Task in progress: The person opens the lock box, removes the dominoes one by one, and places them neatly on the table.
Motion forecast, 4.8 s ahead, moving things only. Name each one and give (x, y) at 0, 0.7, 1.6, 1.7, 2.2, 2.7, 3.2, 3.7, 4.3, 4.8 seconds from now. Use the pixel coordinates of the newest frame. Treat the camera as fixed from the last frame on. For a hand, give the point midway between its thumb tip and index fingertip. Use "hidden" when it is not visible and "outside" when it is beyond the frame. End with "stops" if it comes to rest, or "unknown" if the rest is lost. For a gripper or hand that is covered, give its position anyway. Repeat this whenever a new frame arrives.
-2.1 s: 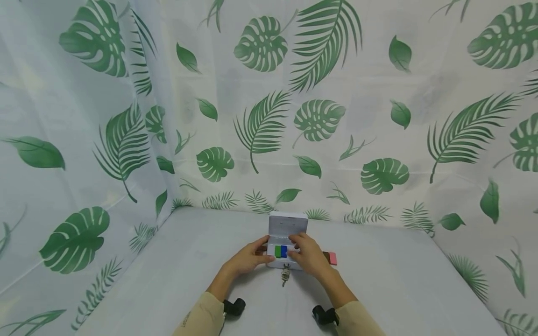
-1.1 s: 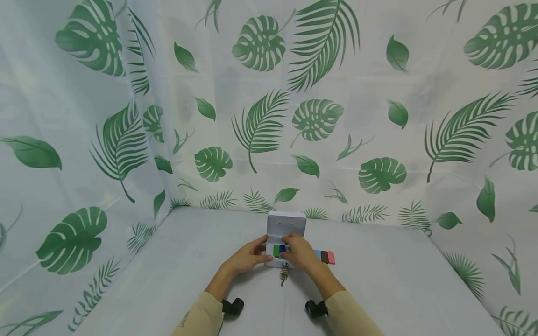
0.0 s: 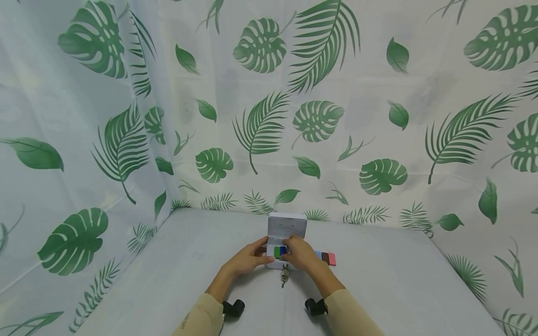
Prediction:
dark blue domino: (283, 250) (283, 251) (283, 252) (283, 252) (283, 251) (284, 250) (284, 247) (285, 245) (295, 241) (300, 239)
right hand: (290, 250) (291, 253) (291, 254) (291, 254) (291, 254) (291, 252) (292, 248) (292, 247) (303, 241) (308, 239)

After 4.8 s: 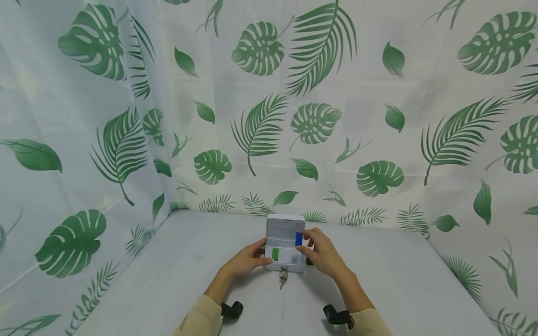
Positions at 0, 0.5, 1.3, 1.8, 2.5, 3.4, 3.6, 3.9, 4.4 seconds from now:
dark blue domino: (298, 240) (304, 239) (313, 237) (317, 237) (326, 240) (333, 247) (334, 249) stops
right hand: (306, 240) (312, 239) (321, 238) (325, 238) (334, 241) (341, 248) (342, 250) stops

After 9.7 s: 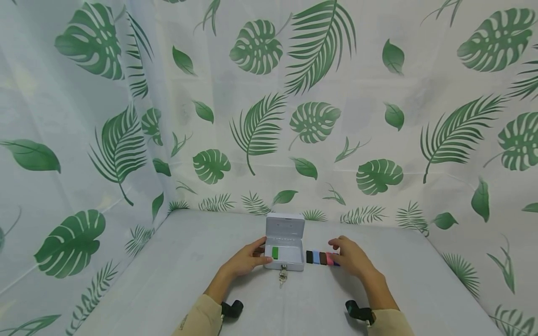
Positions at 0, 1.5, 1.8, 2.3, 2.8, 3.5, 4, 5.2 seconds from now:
right hand: (336, 250) (325, 241) (323, 241) (319, 240) (314, 242) (309, 245) (301, 247) (292, 248)

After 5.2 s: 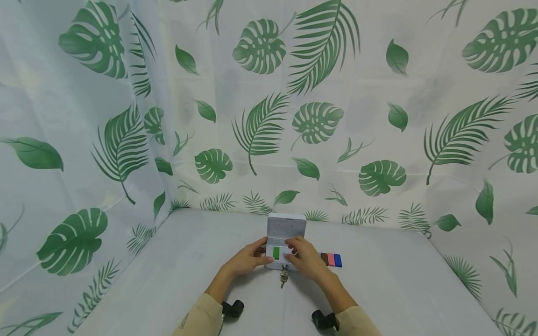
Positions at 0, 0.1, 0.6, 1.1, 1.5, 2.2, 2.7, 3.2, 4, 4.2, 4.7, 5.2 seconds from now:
right hand: (294, 249) (293, 248) (287, 248) (286, 248) (285, 247) (284, 247) (285, 247) (285, 249) (284, 251) stops

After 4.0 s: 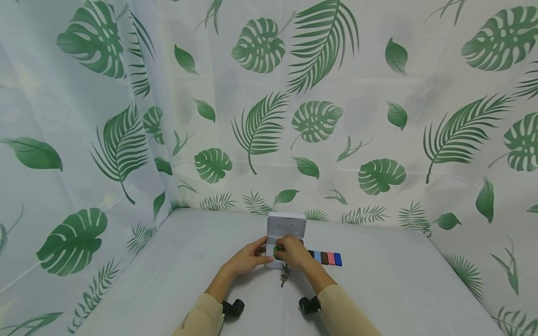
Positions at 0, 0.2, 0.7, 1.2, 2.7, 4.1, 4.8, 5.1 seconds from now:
green domino: (277, 250) (277, 250) (276, 250) (277, 250) (276, 250) (277, 244) (285, 237) (293, 238)
right hand: (284, 251) (284, 251) (284, 252) (283, 252) (284, 252) (285, 244) (294, 237) (301, 238)

